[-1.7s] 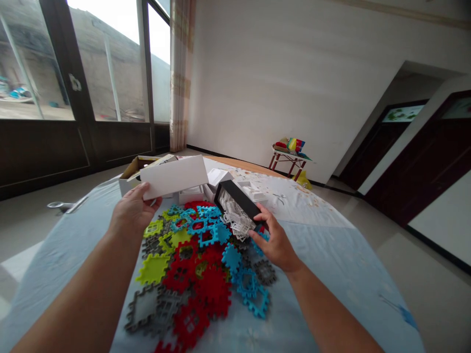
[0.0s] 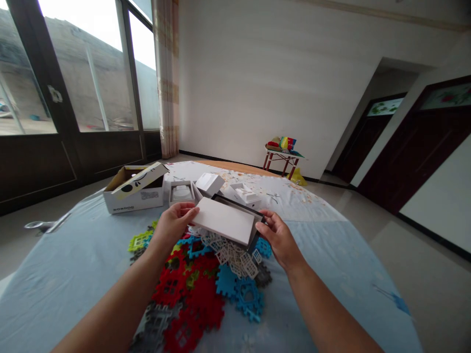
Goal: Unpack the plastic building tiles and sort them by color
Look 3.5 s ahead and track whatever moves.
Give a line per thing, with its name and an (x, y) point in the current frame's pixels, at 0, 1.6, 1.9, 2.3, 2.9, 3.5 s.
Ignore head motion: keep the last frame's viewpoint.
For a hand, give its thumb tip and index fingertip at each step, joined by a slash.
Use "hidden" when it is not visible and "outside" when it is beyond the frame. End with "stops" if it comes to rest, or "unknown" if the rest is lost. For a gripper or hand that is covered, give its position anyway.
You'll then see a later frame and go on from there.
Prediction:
black box tray: (243, 213) (252, 196) stops
long flat white lid: (224, 220) (247, 190) stops
pile of colorful plastic tiles: (200, 279) (200, 279) (200, 279) (198, 271) (199, 271) (206, 265)
left hand: (201, 208)/(196, 208) (148, 198)/(156, 198) (147, 199)/(155, 197) (191, 208)/(189, 212) (174, 272)/(178, 233) (193, 338)/(208, 263)
right hand: (259, 224)/(259, 213) (258, 195)/(260, 192) (265, 204)/(265, 205) (228, 254)/(227, 233) (230, 262)/(226, 238) (266, 250)/(266, 242)

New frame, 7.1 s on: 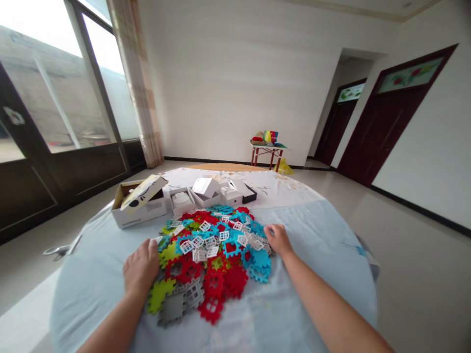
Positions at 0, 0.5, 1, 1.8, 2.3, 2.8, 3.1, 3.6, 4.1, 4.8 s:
pile of colorful plastic tiles: (209, 257) (209, 257) (209, 257) (229, 259) (240, 258) (242, 252) (237, 254) (237, 245) (238, 250) (236, 253)
left hand: (154, 242)/(152, 241) (146, 233)/(148, 237) (173, 220)/(172, 220) (204, 212)/(205, 215) (216, 206)/(217, 212) (211, 203)/(214, 206) (192, 205)/(197, 208) (198, 216)/(195, 214) (196, 224)/(194, 219) (190, 229)/(184, 222)
right hand: (265, 228)/(264, 230) (268, 227)/(265, 228) (269, 226)/(266, 228) (276, 223)/(271, 222) (275, 223)/(271, 223) (238, 311)/(225, 300) outside/(204, 334) (230, 315)/(220, 299) (246, 272)/(239, 262) (271, 205)/(268, 208)

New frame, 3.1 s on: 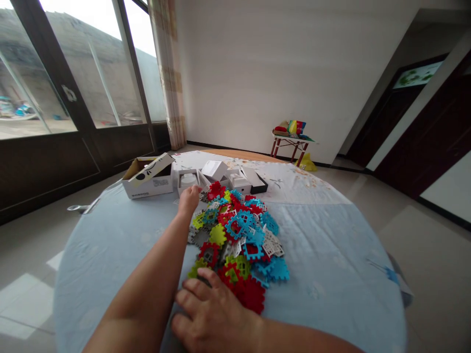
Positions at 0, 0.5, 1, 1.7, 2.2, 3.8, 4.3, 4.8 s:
pile of colorful plastic tiles: (234, 245) (238, 236) (238, 240) stops
large white cardboard box: (148, 180) (148, 180) (148, 180) (148, 180) (148, 180) (158, 178) (170, 173) (172, 172)
pale yellow printed box lid: (153, 169) (153, 169) (153, 169) (153, 169) (153, 169) (161, 170) (173, 166) (175, 164)
small white box with round insert: (188, 180) (188, 180) (188, 180) (188, 180) (188, 180) (188, 180) (199, 179) (201, 175)
left hand: (195, 187)/(201, 191) (201, 199)/(200, 196) (197, 207)/(197, 201) (192, 210)/(188, 203) (206, 194)/(202, 191) (141, 177)/(142, 180) (155, 169)/(155, 169) (210, 187)/(209, 188)
right hand: outside/(177, 322) (209, 310)/(204, 289) (237, 268)/(232, 255) (280, 200)/(276, 202) (280, 208)/(277, 209) stops

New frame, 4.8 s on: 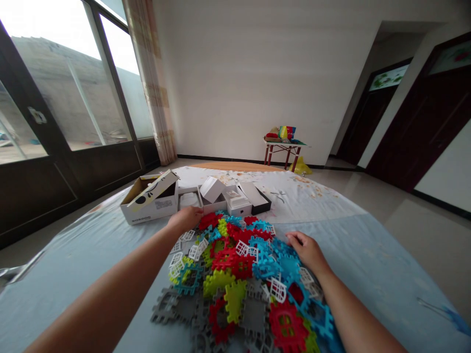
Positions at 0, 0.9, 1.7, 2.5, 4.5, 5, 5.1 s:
black box tray: (258, 202) (258, 202) (258, 202) (258, 202) hidden (279, 202) (282, 203)
long flat white lid: (253, 193) (253, 193) (253, 193) (253, 193) hidden (275, 194) (278, 194)
large white cardboard box: (149, 202) (149, 202) (149, 202) (149, 202) hidden (185, 195) (189, 195)
pale yellow printed box lid: (154, 190) (154, 190) (154, 190) (154, 190) hidden (188, 186) (192, 186)
small white box with round insert: (189, 199) (189, 195) (190, 199) (190, 199) hidden (217, 193) (220, 193)
small white box with tilted lid: (213, 195) (213, 195) (213, 195) (213, 195) hidden (237, 190) (240, 190)
white box with dark logo: (237, 200) (237, 200) (237, 200) (237, 200) hidden (259, 199) (262, 199)
left hand: (202, 214)/(202, 214) (205, 204)/(201, 201) (206, 219)/(208, 222) (228, 229)/(232, 232) unknown

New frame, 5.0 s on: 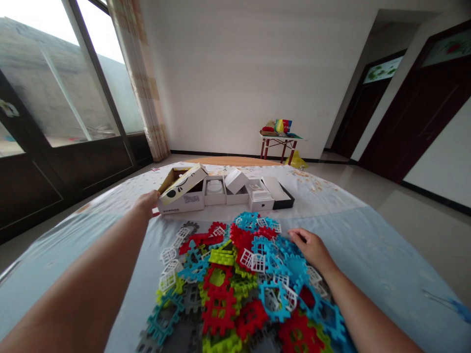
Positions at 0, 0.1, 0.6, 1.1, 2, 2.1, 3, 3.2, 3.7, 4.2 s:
pile of colorful plastic tiles: (240, 287) (240, 287) (240, 287) (240, 287) (240, 287) (240, 287) (238, 284) (237, 289) (237, 288) (216, 284)
left hand: (165, 191)/(163, 192) (170, 190)/(168, 189) (151, 220)/(152, 213) (156, 262)/(150, 248) (152, 264)/(149, 252) (150, 264)/(149, 253) (171, 259)/(174, 245) (172, 260)/(175, 246) (181, 262)/(183, 245) (175, 261)/(176, 246)
right hand: (291, 234)/(287, 234) (291, 234)/(287, 234) (292, 233)/(287, 233) (294, 231)/(288, 232) (305, 239)/(293, 235) (299, 230)/(286, 226) (262, 288)/(260, 239) (260, 288)/(254, 233) outside/(301, 299) (243, 323)/(248, 249)

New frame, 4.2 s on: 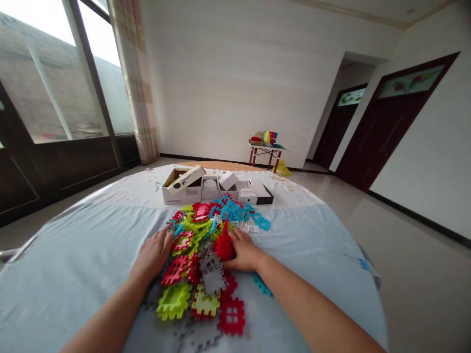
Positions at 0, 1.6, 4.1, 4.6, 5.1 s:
pale yellow printed box lid: (186, 179) (191, 176) (138, 195) stops
left hand: (172, 234)/(172, 227) (183, 189)/(184, 178) (178, 198)/(180, 192) (154, 209)/(153, 203) (136, 226)/(134, 223)
right hand: (221, 272)/(228, 230) (254, 211)/(252, 209) unknown

